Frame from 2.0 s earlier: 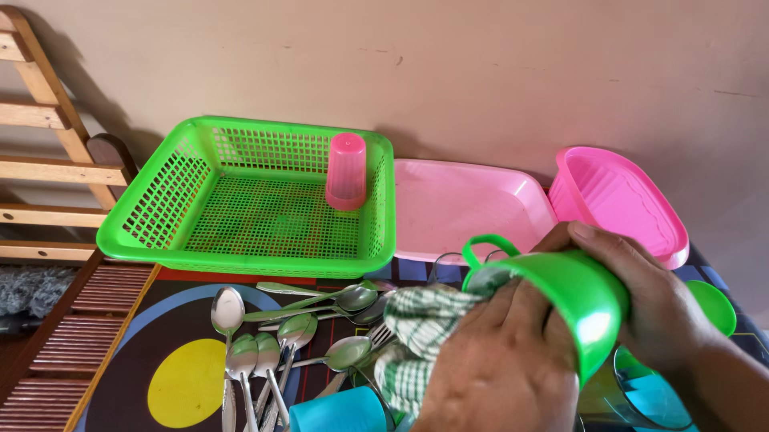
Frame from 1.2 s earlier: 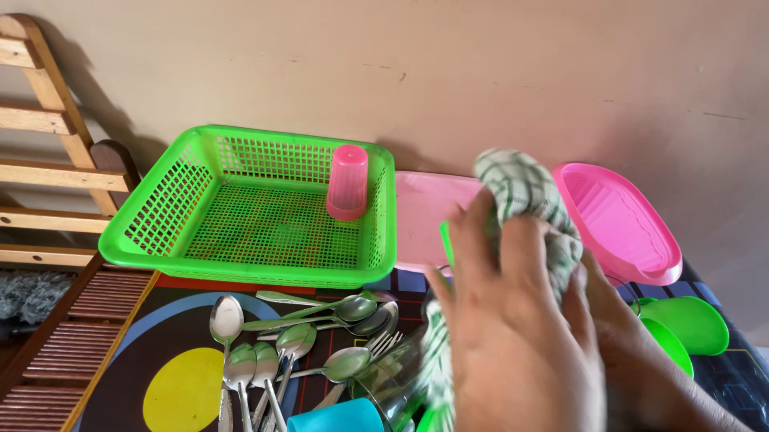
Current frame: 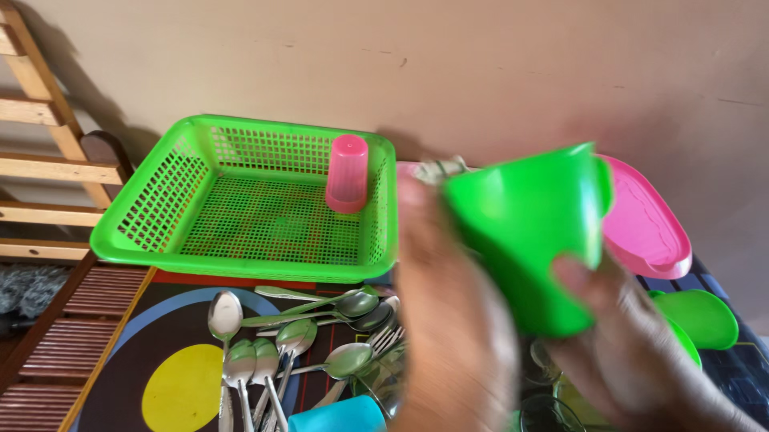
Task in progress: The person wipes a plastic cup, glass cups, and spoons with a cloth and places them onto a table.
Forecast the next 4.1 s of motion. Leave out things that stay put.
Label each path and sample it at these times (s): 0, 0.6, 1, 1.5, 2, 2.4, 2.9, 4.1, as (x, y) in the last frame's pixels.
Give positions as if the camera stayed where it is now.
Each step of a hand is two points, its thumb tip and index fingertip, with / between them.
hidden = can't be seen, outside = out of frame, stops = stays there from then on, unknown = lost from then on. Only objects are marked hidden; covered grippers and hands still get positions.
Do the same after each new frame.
green plastic mug: (535, 238) (552, 227) (574, 306) (561, 303) (590, 281) (584, 273) (594, 279) (575, 274)
green and white checked cloth: (440, 175) (536, 368) (530, 254) (556, 315) (589, 296) (586, 295) (456, 387) (506, 195)
left hand: (407, 198)/(473, 188) (459, 252)/(501, 288) (536, 184)/(479, 205) (647, 382)/(591, 319) (647, 352)/(591, 315) (665, 337)/(598, 280) (622, 312)/(607, 265) (543, 141)/(514, 155)
right hand: (568, 256)/(521, 208) (554, 269)/(560, 192) (618, 253)/(541, 246) (585, 240)/(529, 267) (620, 217)/(555, 249) (642, 214)/(568, 236) (644, 226)/(556, 244) (647, 309)/(540, 252)

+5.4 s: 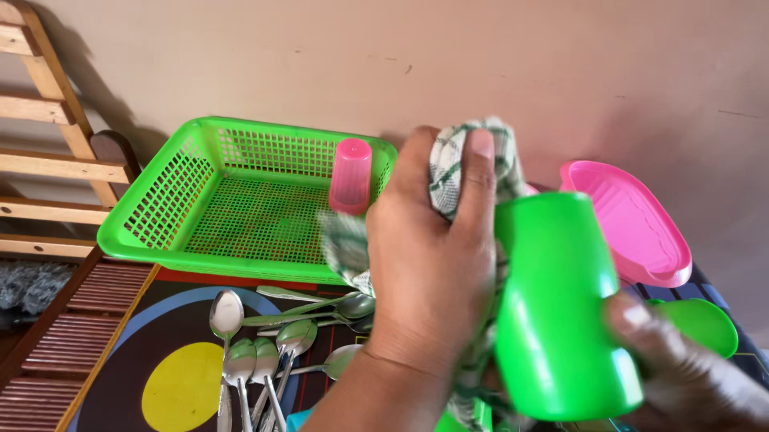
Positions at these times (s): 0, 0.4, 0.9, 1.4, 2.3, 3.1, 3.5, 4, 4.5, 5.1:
green plastic mug: (562, 306) (574, 219) (564, 185) (352, 206) (336, 213) (341, 230) stops
green and white checked cloth: (475, 180) (494, 172) (509, 342) (251, 367) (340, 294) (429, 281) (393, 306) (529, 364) (537, 348) (527, 284)
clear drinking glass: (441, 297) (441, 297) (441, 297) (441, 297) (441, 297) (459, 301) (532, 220) (655, 339) (586, 283) (533, 252)
left hand: (527, 172)/(500, 156) (496, 187)/(476, 169) (479, 230)/(476, 257) (393, 262)/(348, 184) (350, 230)/(308, 209) (445, 265)/(401, 251) (358, 210)/(340, 194) (588, 307)/(554, 290) (614, 331)/(586, 284) (510, 300)/(495, 273)
right hand: (656, 302)/(544, 271) (561, 235)/(515, 219) (551, 204)/(533, 184) (402, 213)/(360, 218) (393, 217)/(370, 218) (467, 328)/(454, 320) (574, 186)/(539, 190) (577, 265)/(519, 250) (569, 227)/(521, 214) (566, 217)/(518, 232)

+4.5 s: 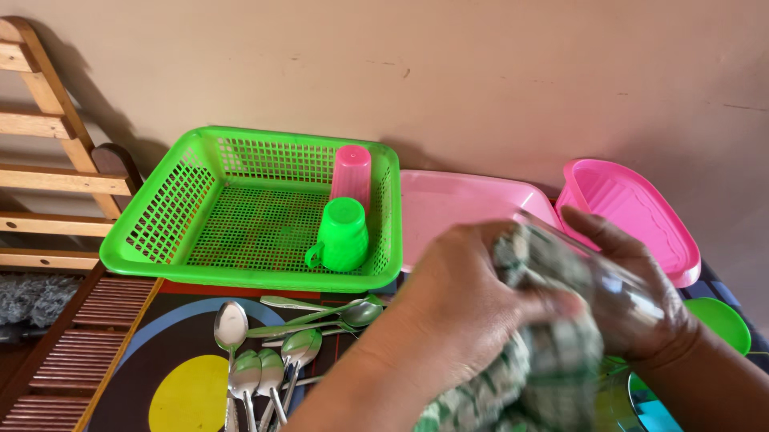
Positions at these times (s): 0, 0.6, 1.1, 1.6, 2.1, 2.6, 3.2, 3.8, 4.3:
green and white checked cloth: (547, 354) (535, 287) (567, 357) (575, 289) (610, 369) (587, 364) (407, 347) (471, 148) (525, 204)
clear drinking glass: (595, 286) (539, 255) (551, 261) (560, 267) (558, 273) (555, 265) (554, 264) (576, 246) (599, 255)
left hand: (624, 336)/(595, 287) (518, 304)/(502, 277) (548, 332)/(555, 321) (618, 345)/(562, 290) (626, 341)/(621, 265) (577, 334)/(564, 269) (608, 337)/(568, 262) (428, 219)/(402, 199) (564, 224)/(529, 262)
right hand: (575, 229)/(526, 216) (573, 218)/(524, 234) (571, 233)/(541, 243) (591, 229)/(539, 255) (598, 221)/(554, 245) (596, 219)/(557, 232) (581, 255)/(534, 265) (622, 227)/(585, 249) (623, 214)/(574, 242)

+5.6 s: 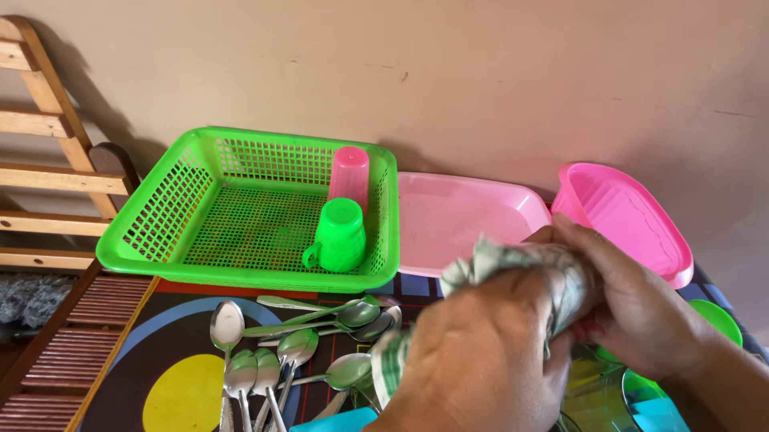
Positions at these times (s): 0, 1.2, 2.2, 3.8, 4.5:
green and white checked cloth: (523, 274) (509, 323) (473, 279) (468, 206) (498, 313)
clear drinking glass: (565, 282) (521, 299) (539, 322) (563, 258) (561, 320)
left hand: (568, 345)/(553, 291) (553, 357)/(533, 301) (529, 360)/(499, 302) (552, 220)/(505, 177) (485, 175)/(509, 225)
right hand: (570, 222)/(530, 249) (577, 245)/(540, 259) (562, 255)/(486, 280) (565, 278)/(527, 257) (537, 279)/(508, 258)

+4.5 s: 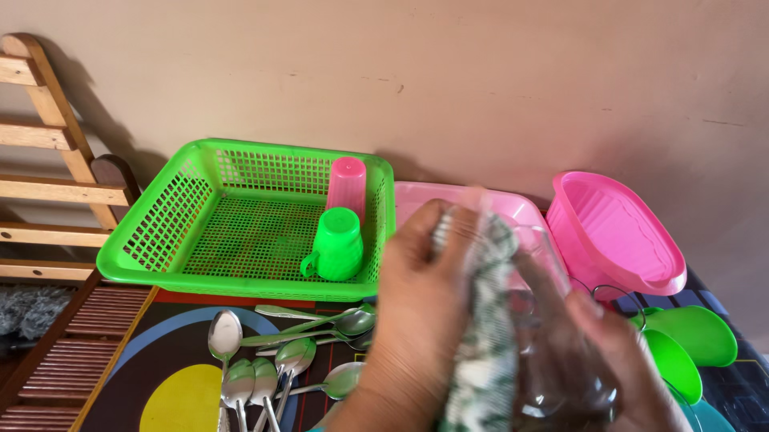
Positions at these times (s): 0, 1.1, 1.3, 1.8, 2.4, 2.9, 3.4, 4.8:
green and white checked cloth: (487, 324) (484, 315) (322, 357) (315, 362) (473, 319) (486, 307) (497, 261) (446, 336)
clear drinking glass: (553, 330) (502, 339) (509, 351) (504, 363) (523, 371) (516, 361) (522, 361) (554, 272)
left hand: (473, 189)/(497, 238) (440, 240)/(450, 294) (503, 256)/(473, 302) (500, 274)/(452, 304) (449, 248)/(443, 306) (510, 249)/(468, 291) (519, 226)/(485, 269) (552, 295)/(501, 245)
right hand: (528, 290)/(500, 269) (510, 347)/(472, 293) (490, 407)/(484, 297) (483, 404)/(456, 315) (516, 330)/(484, 310) (502, 366)/(469, 306) (512, 314)/(494, 266) (548, 280)/(514, 266)

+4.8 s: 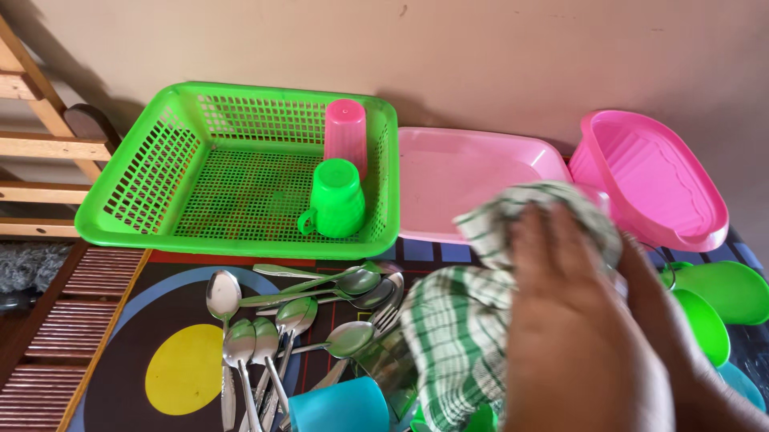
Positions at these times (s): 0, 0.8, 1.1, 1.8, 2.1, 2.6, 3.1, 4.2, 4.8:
green and white checked cloth: (475, 306) (527, 273) (524, 293) (569, 261) (563, 284) (610, 251) (608, 220) (570, 258) (564, 171)
clear drinking glass: (601, 234) (559, 271) (571, 288) (598, 326) (616, 282) (646, 206) hidden (654, 238) (593, 286)
left hand: (604, 263)/(544, 204) (509, 199)/(481, 149) (616, 301)/(586, 207) (538, 201)/(515, 151) (686, 314)/(668, 225) (676, 330)/(660, 227) (660, 292)/(684, 211) (569, 240)/(562, 217) (533, 217)/(557, 155)
right hand: (595, 244)/(552, 227) (583, 252)/(529, 247) (596, 257)/(581, 221) (610, 278)/(559, 272) (663, 228)/(614, 233) (693, 185)/(623, 209) (671, 239)/(606, 241) (647, 217)/(705, 110) (666, 225)/(583, 233)

